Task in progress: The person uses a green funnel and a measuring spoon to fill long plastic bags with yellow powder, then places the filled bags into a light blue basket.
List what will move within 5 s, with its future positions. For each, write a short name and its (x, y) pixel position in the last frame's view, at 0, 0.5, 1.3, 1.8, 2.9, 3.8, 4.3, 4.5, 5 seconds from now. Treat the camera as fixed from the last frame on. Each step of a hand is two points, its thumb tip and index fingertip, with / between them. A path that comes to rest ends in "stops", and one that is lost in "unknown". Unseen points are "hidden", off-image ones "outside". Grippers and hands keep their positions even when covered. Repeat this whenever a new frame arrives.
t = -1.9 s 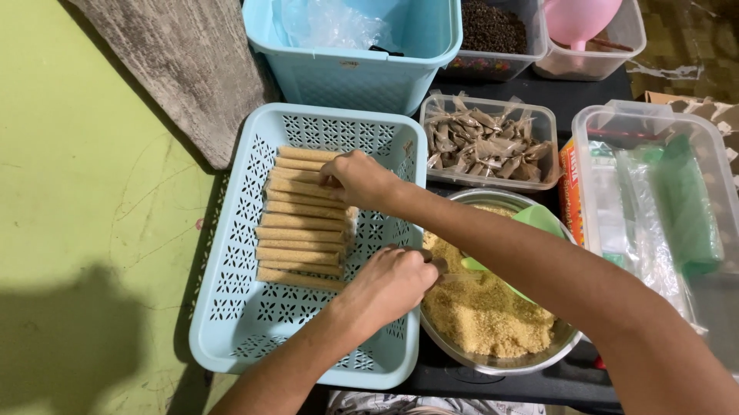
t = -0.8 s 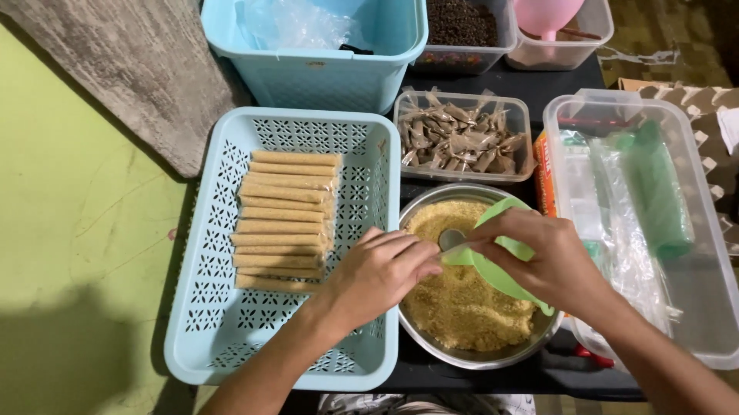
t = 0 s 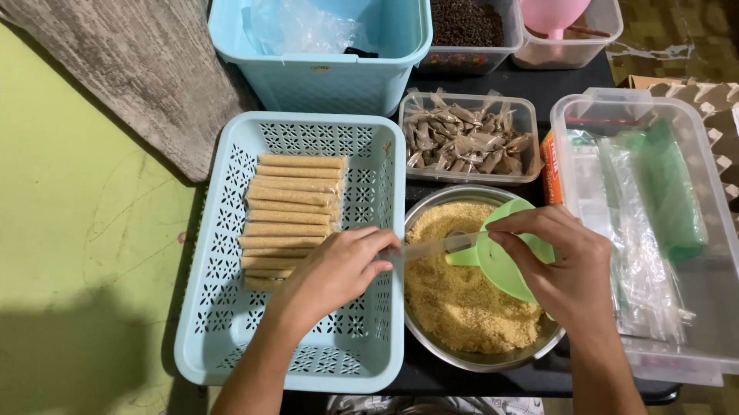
green plastic funnel: (508, 251) (508, 251) (508, 251) (508, 251) (518, 241) (510, 237) (524, 242) (524, 246) (544, 236)
left hand: (389, 270)/(400, 257) (413, 274)/(403, 216) (426, 270)/(434, 254) (427, 266)/(439, 249) (428, 265)/(430, 252) (427, 264)/(429, 249) (426, 263)/(429, 250) (427, 264)/(430, 251) (423, 265)/(425, 246)
right hand: (495, 237)/(493, 228) (475, 251)/(472, 239) (453, 268)/(463, 255) (448, 262)/(449, 252) (506, 258)/(509, 236) (524, 288)/(518, 277) (565, 261)/(554, 241) (563, 260)/(550, 241) (570, 281)/(565, 273)

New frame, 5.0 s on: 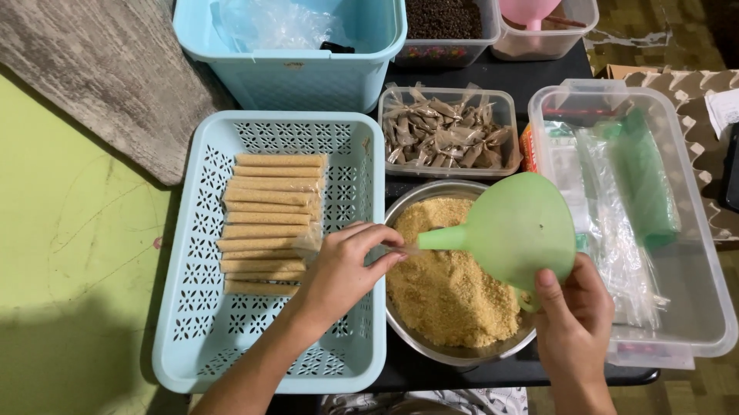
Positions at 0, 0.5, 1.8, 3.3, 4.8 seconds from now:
green plastic funnel: (515, 231) (512, 231) (506, 230) (500, 230) (495, 230)
right hand: (546, 272)/(542, 265) (543, 275)/(540, 271) (533, 276)/(531, 268) (524, 279)/(523, 270) (516, 287)/(517, 268)

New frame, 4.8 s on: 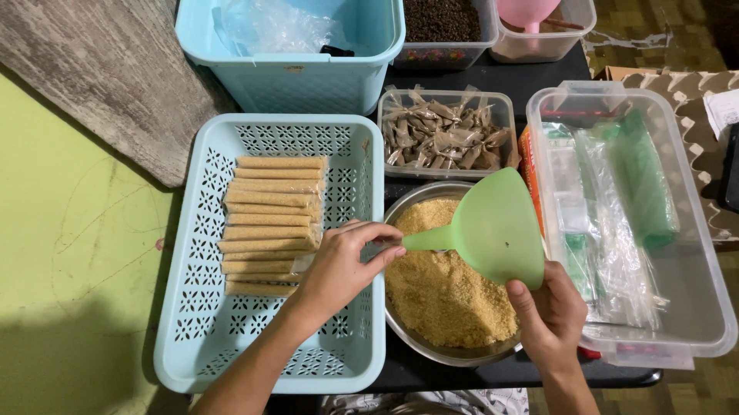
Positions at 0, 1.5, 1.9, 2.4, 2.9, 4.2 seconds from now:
green plastic funnel: (494, 229) (494, 229) (496, 222) (487, 225) (460, 217) (388, 247)
small measuring spoon: (437, 235) (437, 235) (437, 235) (437, 235) (437, 235) (469, 236)
long narrow clear plastic bag: (395, 243) (393, 249) (388, 241) (388, 245) (375, 238) hidden
left hand: (401, 257)/(403, 237) (404, 264)/(407, 242) (403, 259)/(397, 217) (399, 261)/(400, 243) (381, 249)/(381, 230) (359, 265)/(355, 270)
right hand: (515, 286)/(516, 268) (517, 291)/(521, 276) (519, 283)/(526, 263) (508, 286)/(512, 269) (482, 277)/(481, 256) (491, 236)/(491, 236)

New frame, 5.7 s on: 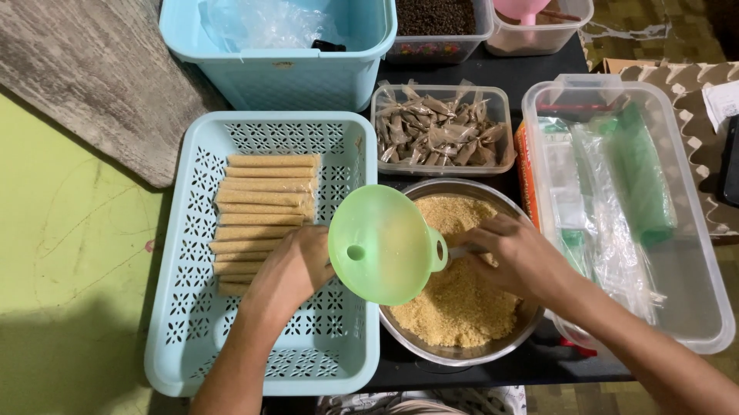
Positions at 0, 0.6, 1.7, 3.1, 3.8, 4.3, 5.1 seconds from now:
small measuring spoon: (460, 250) (452, 229) (471, 234) (463, 225) (463, 251) (480, 226) (396, 233)
left hand: (343, 265)/(342, 268) (342, 268)/(345, 265) (337, 271)/(341, 268) (339, 269)/(344, 266) (340, 267)/(342, 268) (332, 264)/(322, 273) (337, 267)/(342, 265)
right hand: (465, 260)/(458, 247) (477, 240)/(466, 223) (502, 237)/(485, 231) (501, 233)/(488, 227) (472, 262)/(463, 251) (510, 233)/(493, 224) (430, 238)/(418, 229)

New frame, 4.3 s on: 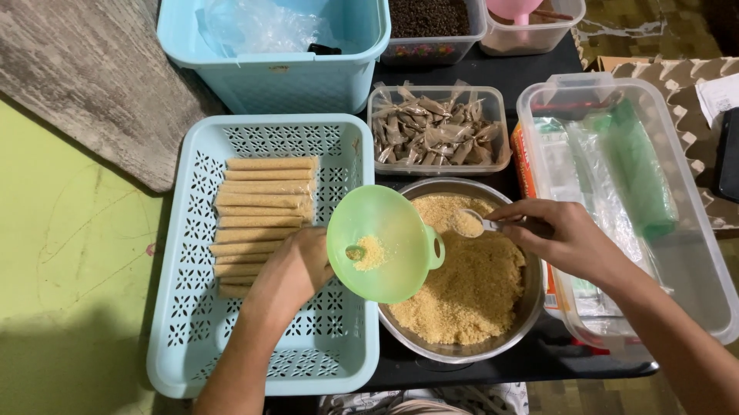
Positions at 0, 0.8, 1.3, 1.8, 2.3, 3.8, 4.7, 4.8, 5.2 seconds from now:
small measuring spoon: (477, 224) (393, 232) (446, 188) (445, 212) (448, 247) (464, 226) (456, 244) (458, 230) (473, 224)
left hand: (331, 264)/(321, 273) (336, 267)/(341, 264) (337, 265)/(341, 268) (335, 265)/(337, 271) (337, 266)/(339, 268) (334, 267)/(341, 266) (335, 270)/(337, 273) (334, 271)/(338, 273) (336, 264)/(328, 275)
right hand: (506, 230)/(490, 221) (427, 235)/(415, 227) (469, 197)/(455, 197) (478, 222)/(466, 215) (447, 255)/(440, 245) (496, 233)/(484, 224) (465, 249)/(454, 241) (486, 237)/(472, 228) (502, 225)/(483, 220)

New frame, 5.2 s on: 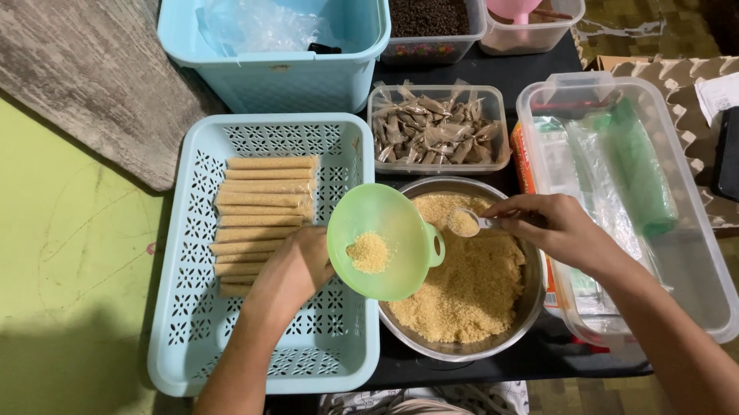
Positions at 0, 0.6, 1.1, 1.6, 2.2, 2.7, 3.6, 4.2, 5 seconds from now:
green plastic funnel: (379, 242) (379, 242) (380, 242) (379, 243) (379, 242) (386, 200) (379, 191) (345, 164) (406, 222)
small measuring spoon: (473, 222) (469, 226) (381, 233) (388, 220) (449, 233) (445, 234) (436, 238) (436, 238) hidden
left hand: (336, 262)/(329, 273) (338, 265)/(334, 272) (336, 273)/(344, 264) (335, 270)/(340, 263) (335, 269)/(341, 263) (356, 259)/(361, 239) (368, 244)/(369, 233) (362, 234)/(354, 201) (366, 246)/(353, 266)
right hand: (502, 223)/(483, 219) (504, 224)/(482, 217) (421, 240)/(406, 228) (435, 224)/(419, 224) (466, 241)/(454, 217) (474, 207)/(464, 173) (488, 190)/(470, 174) (441, 216)/(432, 170) (391, 293)/(383, 267)

